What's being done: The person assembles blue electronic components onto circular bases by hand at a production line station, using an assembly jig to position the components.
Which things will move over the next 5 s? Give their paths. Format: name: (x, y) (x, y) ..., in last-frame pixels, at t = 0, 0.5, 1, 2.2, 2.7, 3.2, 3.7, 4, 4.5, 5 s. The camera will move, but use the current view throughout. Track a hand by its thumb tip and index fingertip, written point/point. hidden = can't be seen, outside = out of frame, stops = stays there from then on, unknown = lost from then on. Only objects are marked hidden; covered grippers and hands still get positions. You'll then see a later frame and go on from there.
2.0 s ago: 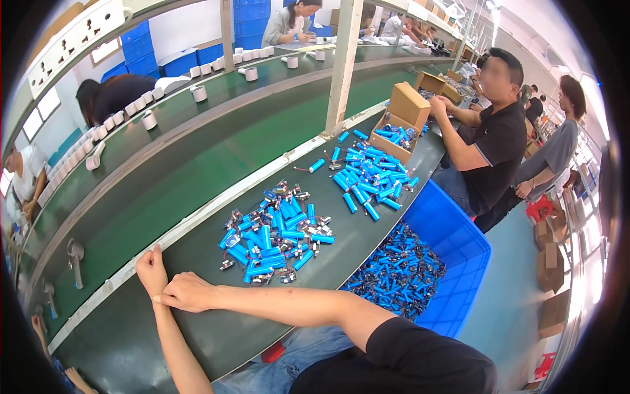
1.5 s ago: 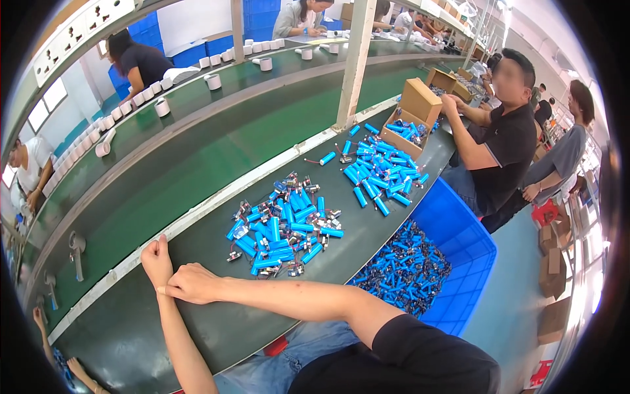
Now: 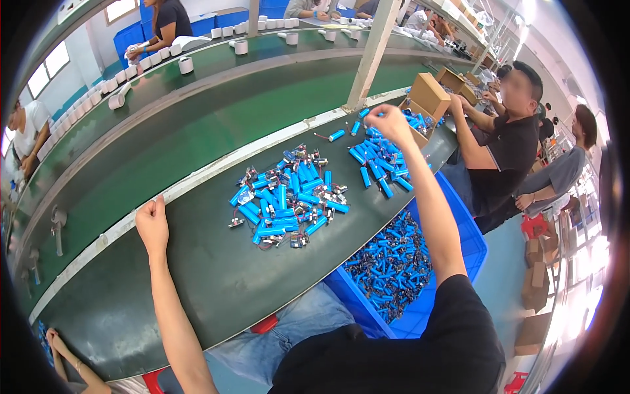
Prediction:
large bunch of blue batteries: (382, 164) (382, 164) (382, 164) (379, 162) (369, 158) (358, 147) (396, 100) (454, 95) (466, 123) (450, 132)
blue battery with wire lead: hidden hidden hidden hidden (373, 192) (367, 169) stops
left hand: (158, 195)/(152, 219) (155, 196)/(150, 219) (155, 197)/(149, 220) (379, 153)/(360, 137) (368, 143)/(362, 134) (359, 128)/(358, 125) (399, 79)/(394, 79) (455, 71)/(450, 71) (468, 116)/(463, 112) (456, 127)/(448, 127)
right hand: (367, 120)/(372, 118) (321, 145)/(318, 132) (336, 141)/(329, 133) (391, 150)/(405, 148) (380, 142)/(383, 142) (373, 125)/(375, 126) (410, 76)/(407, 77) (464, 75)/(457, 69) (473, 117)/(467, 112) (452, 132)/(453, 132)

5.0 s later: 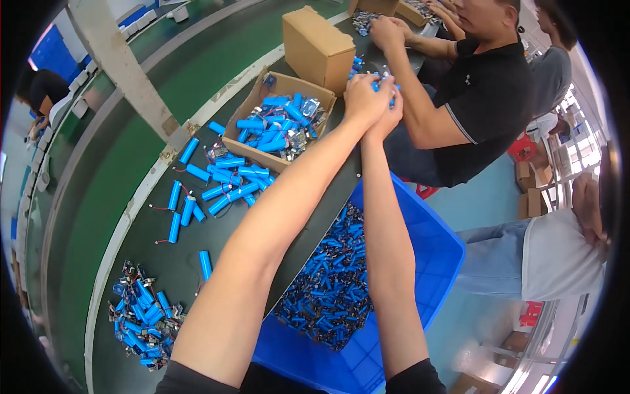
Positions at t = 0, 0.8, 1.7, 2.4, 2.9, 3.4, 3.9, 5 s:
large bunch of blue batteries: (382, 94) (361, 103) (384, 104) (363, 98) (358, 105) stops
small handful of blue batteries: (181, 209) (181, 209) (181, 209) (181, 209) (181, 209) (171, 215) (142, 220) (187, 190)
left hand: (391, 82)/(379, 81) (292, 131)/(292, 116) (381, 94)/(379, 84) (367, 132)/(372, 114) (173, 176)/(169, 165) (192, 218)/(174, 193) (155, 214)/(157, 199) (204, 196)/(187, 174)
right hand: (386, 88)/(391, 85) (381, 89)/(387, 89) (381, 96)/(380, 96) (366, 90)/(383, 86) (394, 87)/(397, 90) (342, 170)/(350, 158) (220, 270)/(225, 248) (217, 207)/(232, 172)

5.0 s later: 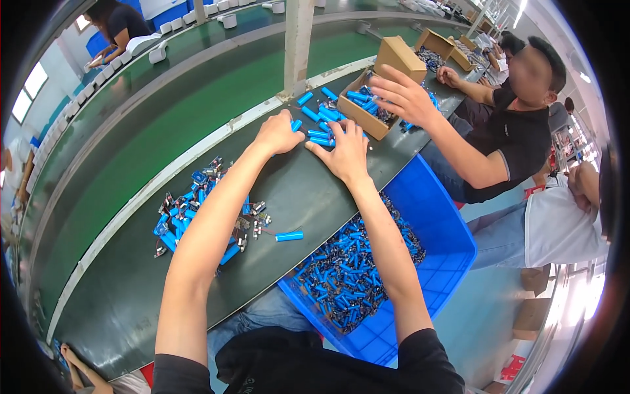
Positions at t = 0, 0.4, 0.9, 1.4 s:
small handful of blue batteries: (291, 126) (285, 126) (321, 112) (407, 105)
handful of blue batteries: (328, 131) (330, 138) (400, 106) (432, 104)
left hand: (299, 138)/(287, 120) (298, 129)/(286, 118) (327, 123)/(322, 112) (415, 90)/(415, 94)
right hand: (311, 145)/(331, 125) (321, 143)/(333, 131) (393, 92)/(389, 101) (437, 87)/(429, 99)

